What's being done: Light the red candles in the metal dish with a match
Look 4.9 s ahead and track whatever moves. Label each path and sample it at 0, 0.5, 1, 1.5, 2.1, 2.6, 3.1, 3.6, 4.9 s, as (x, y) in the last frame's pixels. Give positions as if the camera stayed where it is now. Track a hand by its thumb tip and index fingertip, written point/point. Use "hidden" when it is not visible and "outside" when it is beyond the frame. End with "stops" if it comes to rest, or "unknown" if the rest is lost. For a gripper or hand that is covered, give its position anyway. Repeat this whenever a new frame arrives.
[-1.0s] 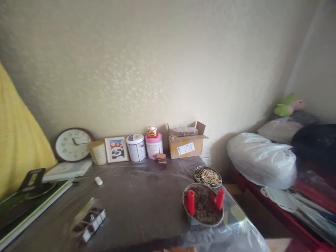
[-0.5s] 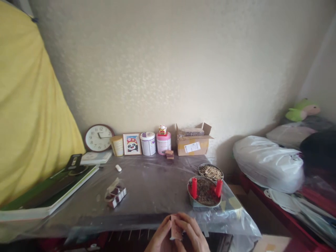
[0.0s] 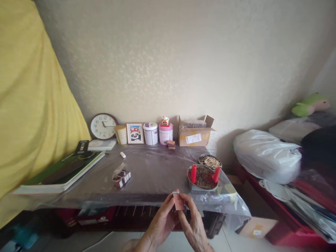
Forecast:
small brown matchbox: (178, 201) (177, 202) (179, 215) (178, 222) (177, 224) (176, 225) (175, 223) (175, 220) (172, 211)
left hand: (174, 199)/(179, 193) (173, 199)/(177, 191) (177, 206)/(184, 205) (179, 211)/(185, 218) (177, 213)/(184, 220) (177, 215)/(183, 218) (176, 211)/(182, 206) (176, 208)/(182, 208) (171, 202)/(176, 199)
right hand: (182, 209)/(179, 196) (180, 212)/(179, 194) (186, 205)/(181, 207) (187, 212)/(185, 216) (186, 214)/(185, 217) (187, 217)/(185, 220) (188, 214)/(185, 216) (184, 211)/(182, 215) (189, 200)/(189, 201)

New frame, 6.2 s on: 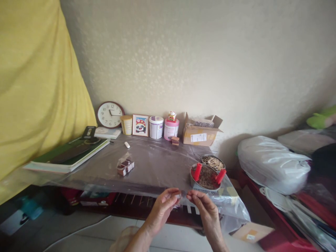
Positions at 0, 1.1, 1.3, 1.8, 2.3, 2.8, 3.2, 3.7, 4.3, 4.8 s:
small brown matchbox: (177, 198) (181, 199) (181, 198) (180, 194) (178, 190) stops
wooden match: (185, 196) (186, 196) (186, 195) (193, 189) (203, 186) (221, 174) (214, 167) (206, 166) stops
left hand: (176, 196)/(178, 190) (180, 199)/(181, 194) (178, 197)/(180, 193) (179, 192)/(180, 192) (174, 191)/(177, 191) (172, 187)/(175, 188) (172, 188)/(174, 188) (171, 189)/(174, 189) stops
right hand: (194, 197)/(192, 194) (191, 201)/(187, 198) (191, 201)/(187, 197) (197, 197)/(194, 193) (208, 191)/(206, 190) (224, 178)/(224, 176) (218, 171)/(220, 171) (211, 170)/(212, 171) (209, 169)/(208, 170) (209, 169)/(209, 169)

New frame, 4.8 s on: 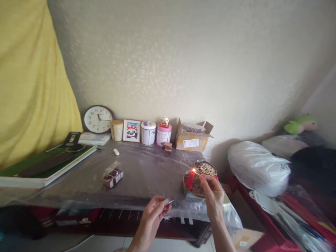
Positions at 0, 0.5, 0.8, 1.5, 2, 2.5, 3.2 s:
small brown matchbox: (168, 202) (168, 201) (167, 201) (174, 203) (178, 207) (176, 206) (173, 214)
wooden match: (197, 174) (199, 172) (236, 173) (218, 177) (213, 174) hidden hidden
left hand: (161, 202)/(166, 201) (162, 201)/(166, 201) (161, 201)/(165, 201) (167, 203)/(170, 203) (170, 205)/(173, 205) (170, 206)/(172, 205) (173, 217)/(173, 212)
right hand: (201, 176)/(201, 177) (203, 176)/(203, 176) (242, 181)/(244, 180) (221, 179)/(220, 180) (214, 174)/(214, 175) (219, 171)/(219, 172) (179, 219)/(177, 211)

